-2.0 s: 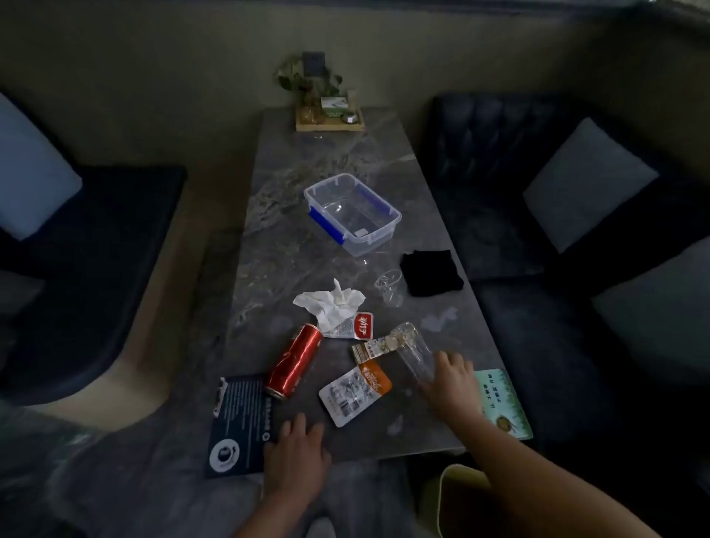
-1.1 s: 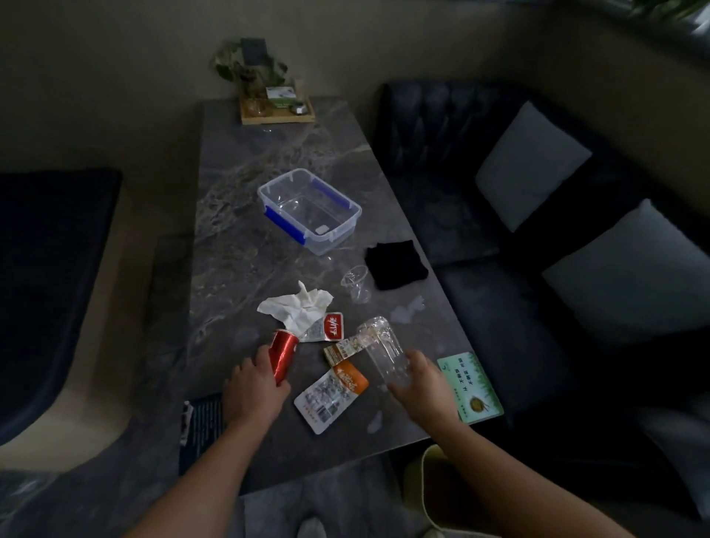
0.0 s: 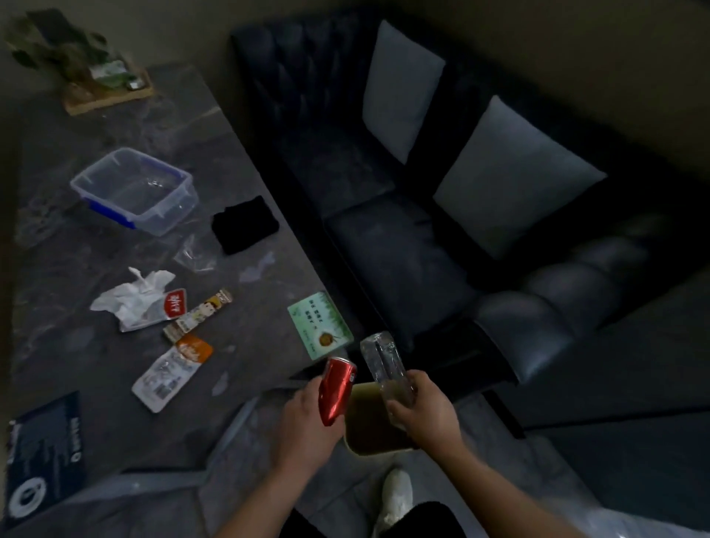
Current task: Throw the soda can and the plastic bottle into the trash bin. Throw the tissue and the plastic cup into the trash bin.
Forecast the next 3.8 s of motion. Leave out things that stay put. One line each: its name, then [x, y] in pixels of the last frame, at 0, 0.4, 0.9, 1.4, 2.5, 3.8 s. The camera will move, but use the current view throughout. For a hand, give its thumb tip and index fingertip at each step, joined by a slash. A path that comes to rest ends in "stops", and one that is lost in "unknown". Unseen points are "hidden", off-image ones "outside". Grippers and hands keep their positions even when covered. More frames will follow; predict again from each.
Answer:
red soda can: [335, 392] [354, 412] [358, 412] [372, 408] hidden hidden
clear plastic bottle: [388, 372] [404, 397] [404, 415] [388, 411] hidden hidden
left hand: [346, 413]/[324, 375] [366, 430]/[350, 405] [364, 421]/[351, 416] [375, 414]/[367, 406] [369, 429]/[366, 416] [230, 422]/[218, 404]
right hand: [385, 403]/[405, 373] [399, 409]/[412, 404] [405, 409]/[412, 431] [385, 406]/[393, 410] [383, 424]/[388, 417] [268, 392]/[277, 375]

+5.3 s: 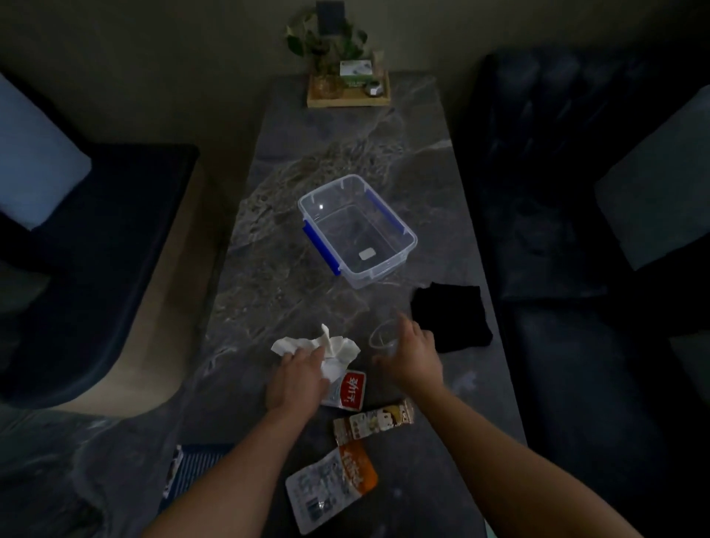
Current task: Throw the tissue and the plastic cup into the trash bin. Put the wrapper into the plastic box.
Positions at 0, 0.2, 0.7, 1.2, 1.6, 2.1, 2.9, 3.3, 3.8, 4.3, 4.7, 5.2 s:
crumpled white tissue: [324, 351] [331, 362] [330, 353] [379, 523] outside outside outside outside outside hidden hidden hidden
clear plastic cup: [385, 338] [390, 341] [394, 381] outside outside outside hidden hidden hidden hidden hidden hidden
left hand: [327, 375]/[323, 346] [314, 370]/[316, 361] [316, 354]/[314, 347] [358, 516]/[363, 505] outside outside outside outside outside outside outside [332, 509]/[322, 462]
right hand: [374, 357]/[400, 310] [379, 356]/[400, 317] [381, 394]/[412, 349] outside outside outside outside outside outside outside outside [353, 444]/[363, 423]

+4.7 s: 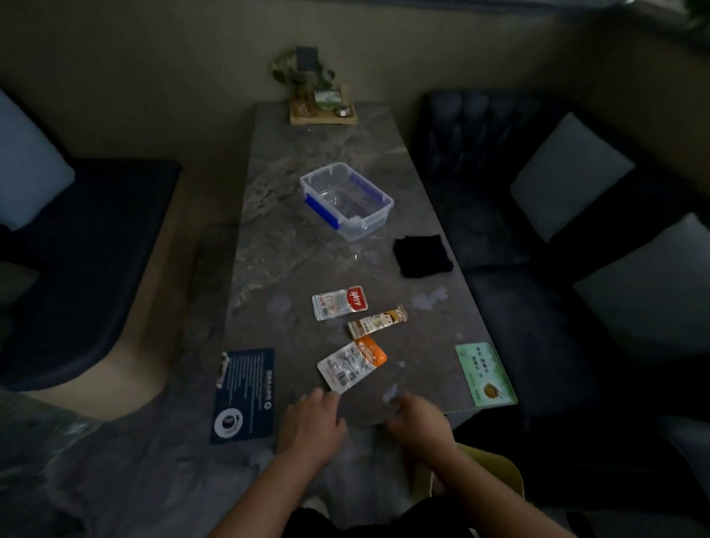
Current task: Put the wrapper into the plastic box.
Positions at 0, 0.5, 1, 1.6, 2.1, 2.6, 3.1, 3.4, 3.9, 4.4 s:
orange and white snack packet: [352, 364] [352, 364] [358, 360] [332, 268] [333, 196] stops
narrow gold snack bar wrapper: [377, 322] [377, 322] [369, 327] [367, 242] [357, 187] [355, 208] stops
red and silver snack packet: [339, 303] [339, 303] [339, 303] [339, 303] [339, 303] [339, 303] [339, 303] [339, 303] [349, 188] [340, 209]
left hand: [344, 415]/[336, 399] [359, 367]/[346, 342] [350, 363]/[344, 350] [323, 265]/[323, 263] [328, 192]/[327, 189] [325, 203]/[323, 197] [302, 252]/[291, 238] stops
right hand: [383, 415]/[385, 406] [369, 321]/[373, 312] [379, 320]/[376, 315] [369, 247]/[378, 251] [361, 187]/[366, 194] [370, 198]/[370, 196] [346, 294]/[341, 278] [345, 299]/[345, 289] [352, 194]/[353, 187] [353, 193]/[353, 195]

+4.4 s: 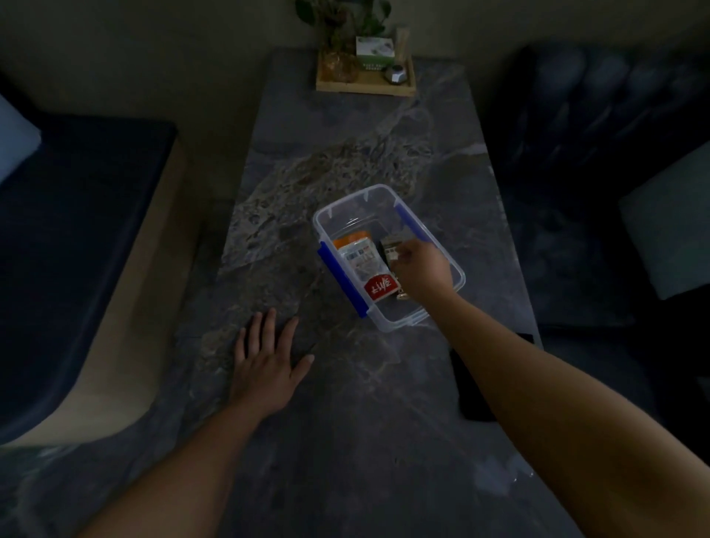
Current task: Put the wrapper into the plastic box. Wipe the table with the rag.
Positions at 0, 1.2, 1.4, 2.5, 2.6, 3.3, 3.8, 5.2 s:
black rag: [484, 383] [545, 418] outside outside outside outside outside [546, 490]
left hand: [308, 353]/[289, 317] [405, 423]/[391, 372] [405, 424]/[390, 374] outside outside outside/[229, 537] outside/[226, 535] outside/[396, 494]
right hand: [398, 256]/[397, 255] [541, 401]/[543, 390] outside outside outside outside/[320, 508] outside [520, 484]/[537, 443]

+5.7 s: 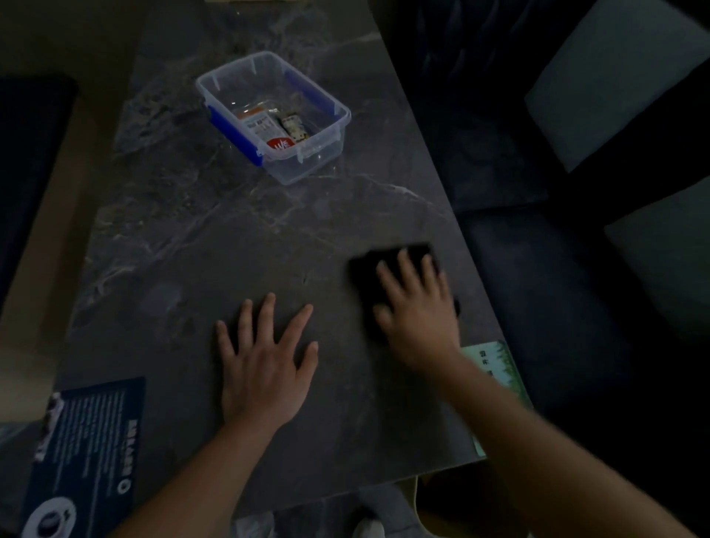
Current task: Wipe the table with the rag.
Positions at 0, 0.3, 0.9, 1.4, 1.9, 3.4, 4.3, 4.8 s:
black rag: [397, 288] [422, 243] [272, 327] [285, 246] [303, 184] [207, 243] [297, 291] [209, 330]
left hand: [312, 345]/[304, 304] [310, 344]/[303, 306] [210, 371]/[208, 338] [142, 395]/[139, 359] [159, 378]/[144, 352] [104, 388]/[118, 375] [137, 375]/[136, 353] [256, 370]/[242, 310]
right hand: [376, 307]/[384, 266] [397, 247]/[411, 216] [264, 360]/[258, 312] [289, 263]/[295, 224] [287, 188]/[304, 160] [218, 260]/[211, 227] [294, 309]/[302, 268] [324, 322]/[336, 284]

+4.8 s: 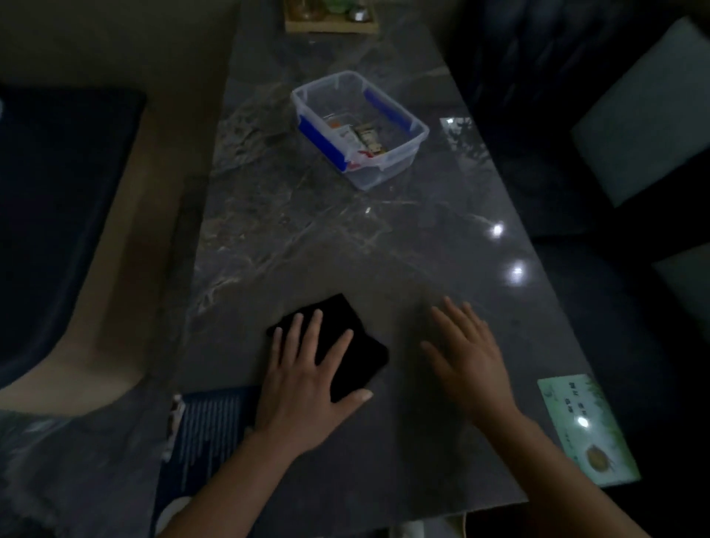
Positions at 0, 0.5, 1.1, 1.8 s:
black rag: [331, 346] [444, 249] [480, 226] [477, 229]
left hand: [365, 387]/[345, 328] [464, 276]/[450, 242] [498, 254]/[487, 221] [391, 330]/[371, 300]
right hand: [425, 344]/[433, 308] [467, 351]/[485, 314] stops

